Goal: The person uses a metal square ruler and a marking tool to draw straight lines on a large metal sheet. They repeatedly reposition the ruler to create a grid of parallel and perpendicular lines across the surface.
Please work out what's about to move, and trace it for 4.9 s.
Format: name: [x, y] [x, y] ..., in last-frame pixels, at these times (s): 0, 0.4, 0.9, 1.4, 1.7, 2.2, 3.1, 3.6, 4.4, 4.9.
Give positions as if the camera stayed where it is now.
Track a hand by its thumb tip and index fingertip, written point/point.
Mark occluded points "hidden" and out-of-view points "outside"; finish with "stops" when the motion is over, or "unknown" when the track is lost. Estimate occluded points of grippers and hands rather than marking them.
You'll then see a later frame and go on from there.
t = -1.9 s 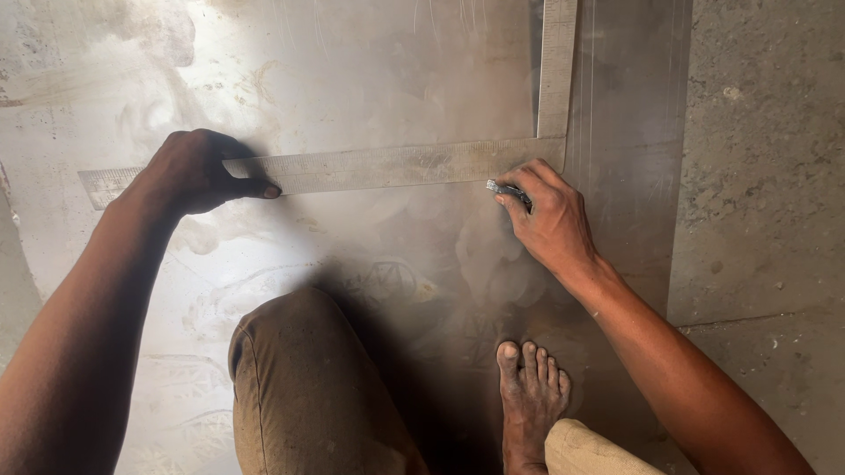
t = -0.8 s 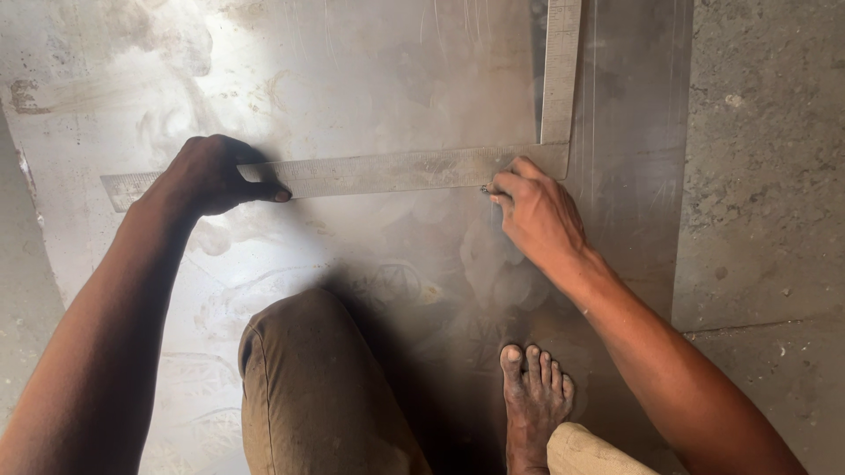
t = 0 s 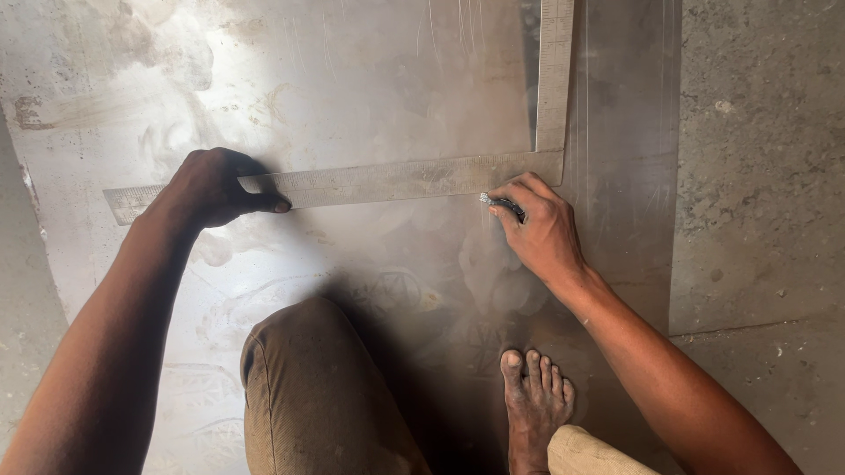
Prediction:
L-shaped metal square ruler: [409, 179] [405, 183] [407, 177] [408, 177] [419, 180] [416, 179] [416, 176] [419, 175] [440, 197] [351, 225]
small metal marking tool: [502, 203] [492, 208] [487, 202] [482, 198] [490, 266] [461, 205] [460, 204] [440, 301] [534, 230] [447, 268]
left hand: [285, 210]/[271, 190] [283, 214]/[269, 194] [286, 207]/[268, 187] [284, 206]/[266, 186] [288, 208]/[275, 190] [283, 211]/[271, 195] [286, 211]/[271, 194] [282, 207]/[264, 187] [300, 232]/[274, 203] [215, 260]/[180, 238]
right hand: [492, 209]/[492, 197] [487, 238]/[489, 241] [478, 207]/[478, 195] [479, 203]/[482, 199] [488, 268]/[488, 261] [452, 214]/[452, 200] [449, 210]/[449, 197] [441, 312]/[441, 305] [534, 226]/[548, 207] [451, 269]/[460, 253]

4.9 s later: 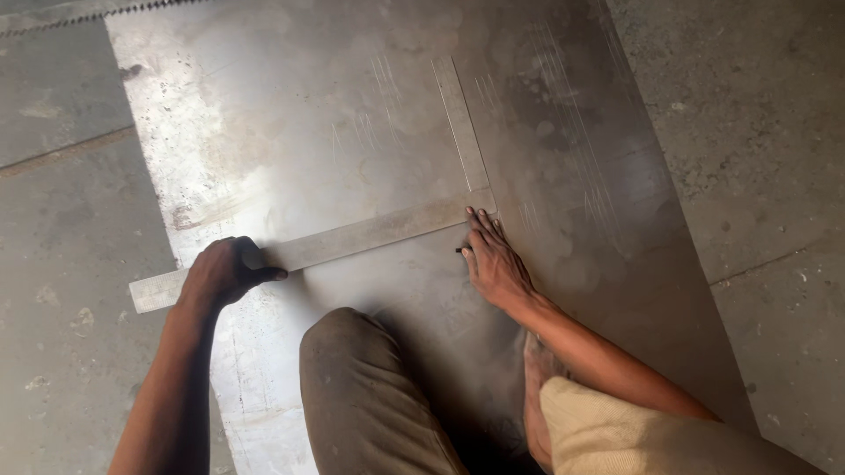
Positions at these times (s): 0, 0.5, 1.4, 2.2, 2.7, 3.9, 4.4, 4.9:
L-shaped metal square ruler: [383, 230] [378, 228] [373, 232] [374, 240] stops
small metal marking tool: [462, 249] [460, 245] [459, 245] [456, 263] [433, 242] [439, 254] [410, 244] [408, 244]
left hand: [283, 277]/[255, 266] [275, 273]/[267, 250] [269, 276]/[259, 259] [272, 285]/[263, 266] [273, 296]/[264, 285] [277, 297]/[267, 282] stops
right hand: [466, 248]/[470, 236] [464, 245]/[466, 247] [464, 246]/[462, 241] [455, 271]/[449, 260] [427, 249]/[426, 239] [435, 264]/[434, 254] [405, 251]/[402, 240] [405, 252]/[402, 242]

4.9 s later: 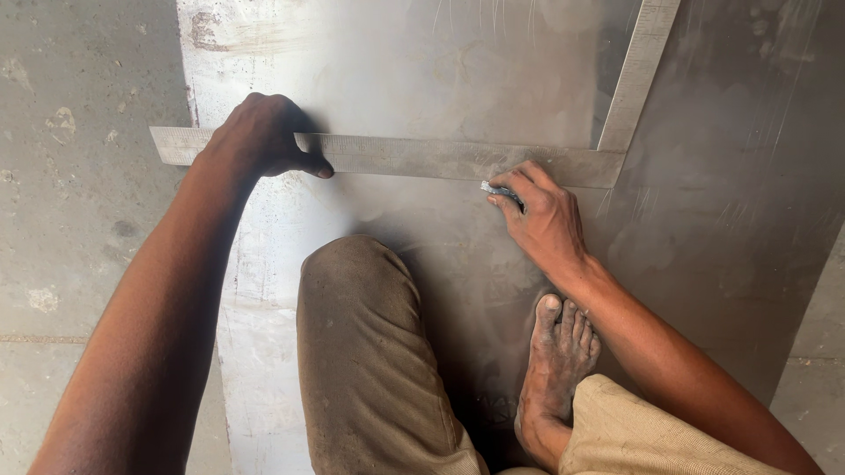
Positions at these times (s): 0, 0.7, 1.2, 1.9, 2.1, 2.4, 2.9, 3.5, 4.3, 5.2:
L-shaped metal square ruler: [462, 160] [468, 158] [463, 160] [476, 153] [473, 153] [472, 155] [477, 153] [476, 155] [475, 148] [688, 26]
small metal marking tool: [500, 191] [494, 190] [484, 188] [489, 184] [483, 181] [483, 183] [481, 272] [486, 182] [466, 181] [676, 271]
left hand: [324, 178]/[313, 155] [327, 174]/[320, 151] [327, 174]/[319, 152] [334, 173]/[324, 150] [334, 172]/[325, 149] [336, 176]/[326, 151] [337, 172]/[324, 148] [337, 176]/[328, 155] [340, 167]/[330, 148] [607, 205]/[561, 163]
right hand: [491, 199]/[494, 186] [484, 195]/[489, 182] [481, 204]/[485, 196] [477, 190]/[482, 177] [480, 187]/[484, 183] [479, 190]/[484, 181] [474, 284]/[476, 273] [482, 190]/[486, 182] [454, 187]/[457, 173] [643, 267]/[683, 249]

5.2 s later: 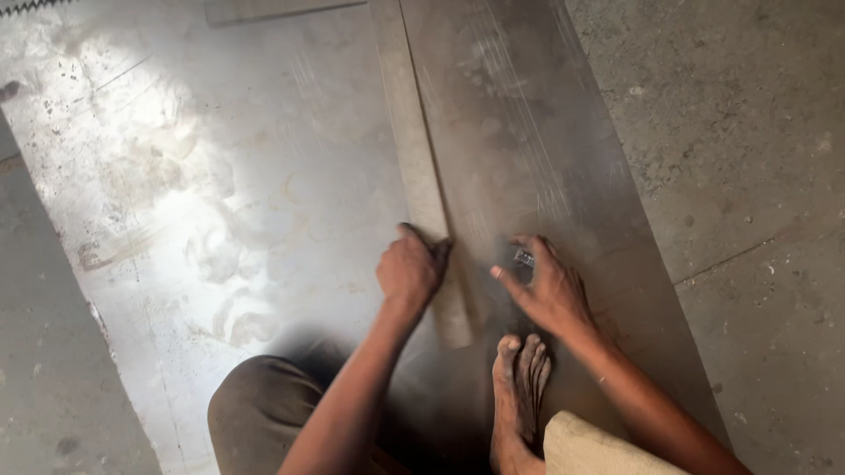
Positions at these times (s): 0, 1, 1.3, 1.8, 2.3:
L-shaped metal square ruler: [407, 112] [409, 82] [405, 83] [403, 78] [409, 89]
small metal marking tool: [524, 259] hidden hidden hidden [509, 179]
left hand: [450, 241]/[400, 232] [432, 114]/[391, 67] [427, 113]/[386, 63] stops
right hand: [497, 270]/[519, 240] [462, 294]/[485, 249] [458, 297]/[483, 252] [458, 291]/[483, 249] [516, 187]/[510, 161]

